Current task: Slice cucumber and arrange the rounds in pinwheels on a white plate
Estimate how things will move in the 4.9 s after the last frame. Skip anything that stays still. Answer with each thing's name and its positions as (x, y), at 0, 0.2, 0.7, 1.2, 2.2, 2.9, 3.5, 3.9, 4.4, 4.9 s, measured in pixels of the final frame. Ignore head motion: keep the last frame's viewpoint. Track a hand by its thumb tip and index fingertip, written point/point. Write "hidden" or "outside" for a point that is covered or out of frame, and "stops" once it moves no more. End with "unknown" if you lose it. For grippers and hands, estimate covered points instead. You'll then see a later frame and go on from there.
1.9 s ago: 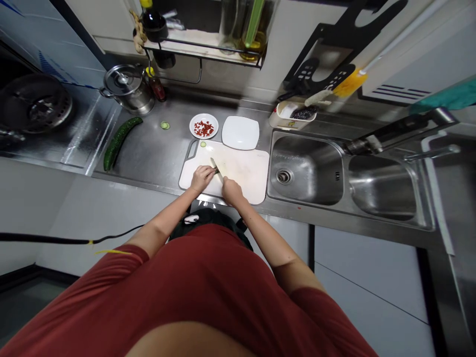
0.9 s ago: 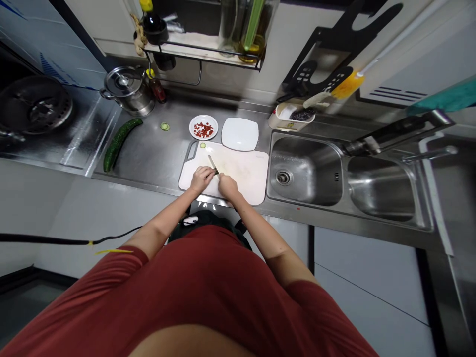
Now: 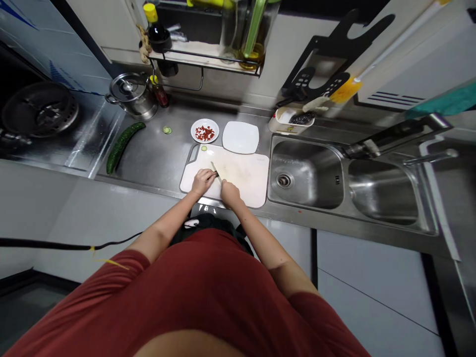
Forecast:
kitchen knife with black handle: (219, 177) (216, 174) (221, 182) (217, 174) (227, 192) (238, 185) (241, 185) stops
thin cucumber slice: hidden hidden hidden hidden hidden (232, 180) (235, 178) (233, 180) (231, 174) (204, 150)
left hand: (215, 176)/(216, 175) (214, 176)/(216, 175) (214, 176)/(216, 174) (214, 176)/(216, 174) (214, 176)/(216, 174) (214, 175)/(215, 174) (214, 159)/(214, 156) (233, 182)/(230, 178) (231, 175)/(226, 173) (209, 152)/(204, 154)
right hand: (226, 189)/(222, 187) (222, 182)/(219, 180) (228, 193)/(225, 191) (224, 184)/(220, 181) (232, 199)/(230, 197) (243, 191)/(240, 186) (248, 191)/(245, 181) (246, 192)/(243, 182) (246, 194)/(242, 185) (251, 195)/(246, 185)

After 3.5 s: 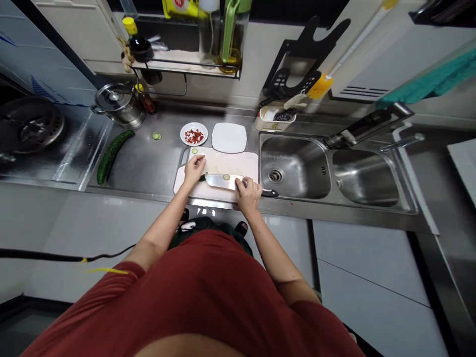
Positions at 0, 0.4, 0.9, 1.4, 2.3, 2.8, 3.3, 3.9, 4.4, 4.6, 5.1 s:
kitchen knife with black handle: (233, 183) (232, 185) (232, 188) (235, 186) (237, 185) (237, 180) (220, 178) (214, 179) (214, 179) (214, 181) (216, 184)
thin cucumber slice: (226, 177) (224, 178) (222, 173) (195, 153) stops
left hand: (204, 160)/(204, 157) (225, 181)/(222, 177) (223, 174)/(218, 173) (199, 154)/(195, 156) (194, 151)/(194, 152) (194, 161)/(195, 159) (204, 176)/(205, 174) stops
right hand: (240, 188)/(236, 179) (238, 189)/(234, 180) (239, 191)/(234, 183) (243, 192)/(238, 183) (244, 190)/(241, 182) (242, 187)/(240, 179) (224, 183)/(223, 184) (218, 185)/(217, 184) (219, 186)/(218, 185) (220, 189)/(218, 187) (223, 195)/(220, 193)

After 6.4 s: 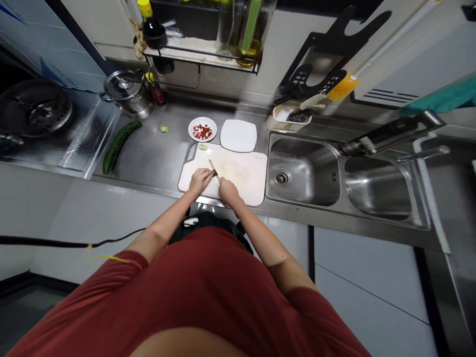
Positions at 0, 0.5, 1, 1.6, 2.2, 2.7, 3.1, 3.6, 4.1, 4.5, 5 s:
kitchen knife with black handle: (218, 177) (218, 176) (215, 172) (215, 173) (215, 173) (223, 186) (227, 185) (227, 186) (232, 183) (232, 182) (241, 185)
thin cucumber slice: hidden hidden hidden hidden hidden hidden hidden (223, 180) (226, 175) (227, 175) (215, 159)
left hand: (212, 175)/(215, 173) (212, 175)/(215, 173) (212, 175)/(215, 173) (212, 175)/(214, 173) (212, 175)/(214, 173) (212, 175)/(214, 173) (211, 174)/(213, 172) (209, 172)/(210, 170) (205, 161)/(207, 160) (227, 177)/(227, 172) unknown
right hand: (224, 187)/(221, 184) (224, 187)/(221, 184) (221, 183)/(218, 179) (221, 184)/(219, 181) (222, 186)/(219, 182) (229, 195)/(226, 193) (232, 193)/(230, 190) (232, 192)/(230, 189) (238, 187)/(234, 181) (238, 186)/(234, 178) (247, 190)/(244, 183)

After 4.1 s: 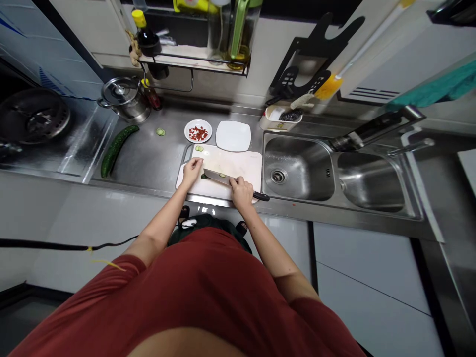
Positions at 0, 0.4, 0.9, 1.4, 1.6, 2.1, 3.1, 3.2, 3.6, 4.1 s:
kitchen knife with black handle: (228, 181) (228, 180) (237, 183) (239, 184) (239, 184) (239, 184) (234, 175) (232, 174) (221, 175) (216, 175)
thin cucumber slice: (222, 175) (223, 173) (211, 160) (202, 149) stops
left hand: (202, 161)/(203, 161) (223, 176)/(223, 171) unknown
right hand: (234, 185)/(231, 180) (234, 184)/(230, 176) (243, 189)/(240, 181) (245, 190)/(242, 182) (245, 190)/(243, 183) (245, 190)/(242, 182) (237, 182)/(236, 177) (235, 181)/(234, 177) (224, 180)/(223, 179) (220, 182)/(220, 182)

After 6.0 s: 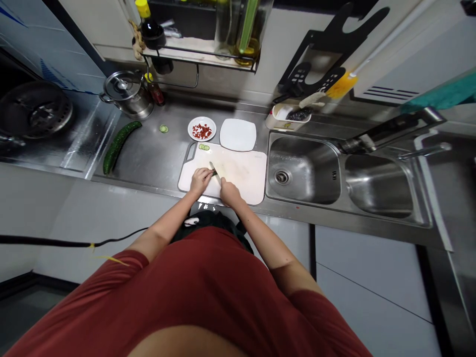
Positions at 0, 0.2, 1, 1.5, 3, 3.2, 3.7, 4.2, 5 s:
kitchen knife with black handle: (218, 178) (216, 173) (215, 172) (215, 174) (214, 172) (213, 171) (220, 182) (215, 172) (223, 189)
right hand: (224, 189)/(222, 184) (222, 185)/(218, 180) (221, 184)/(217, 178) (222, 187)/(219, 181) (219, 183)/(217, 178) (217, 179)/(215, 176) (225, 193)/(222, 187) (221, 185)/(218, 179) (229, 199)/(226, 194)

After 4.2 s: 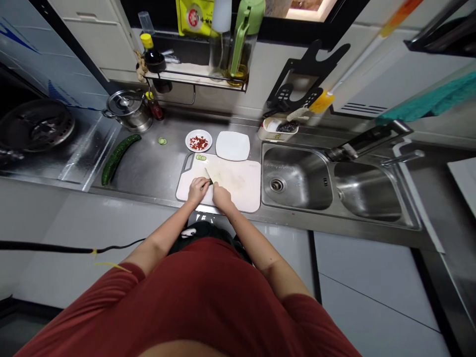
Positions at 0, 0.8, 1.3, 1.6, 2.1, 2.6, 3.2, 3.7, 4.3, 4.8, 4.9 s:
kitchen knife with black handle: (212, 181) (221, 198) (230, 194) (234, 189) (231, 193) (235, 193) (236, 195) (238, 195) (238, 195) (239, 190) (239, 190)
thin cucumber slice: hidden hidden (225, 188) (228, 183) (227, 184) (218, 176) (205, 161) stops
left hand: (209, 183)/(211, 181) (209, 183)/(211, 181) (209, 182)/(210, 180) (201, 172)/(203, 171) (226, 185)/(226, 182) (218, 176)/(216, 176) (207, 162)/(204, 163) (204, 159)/(205, 156) (206, 159)/(205, 159) (200, 165)/(201, 164) (201, 169)/(202, 168)
right hand: (218, 193)/(215, 188) (226, 208)/(224, 202) (235, 200)/(231, 195) (241, 196)/(237, 186) (238, 196)/(234, 188) (242, 198)/(238, 191) (242, 201)/(238, 192) (244, 201)/(241, 193) (245, 202)/(241, 194) (244, 198)/(242, 191) (243, 197)/(241, 191)

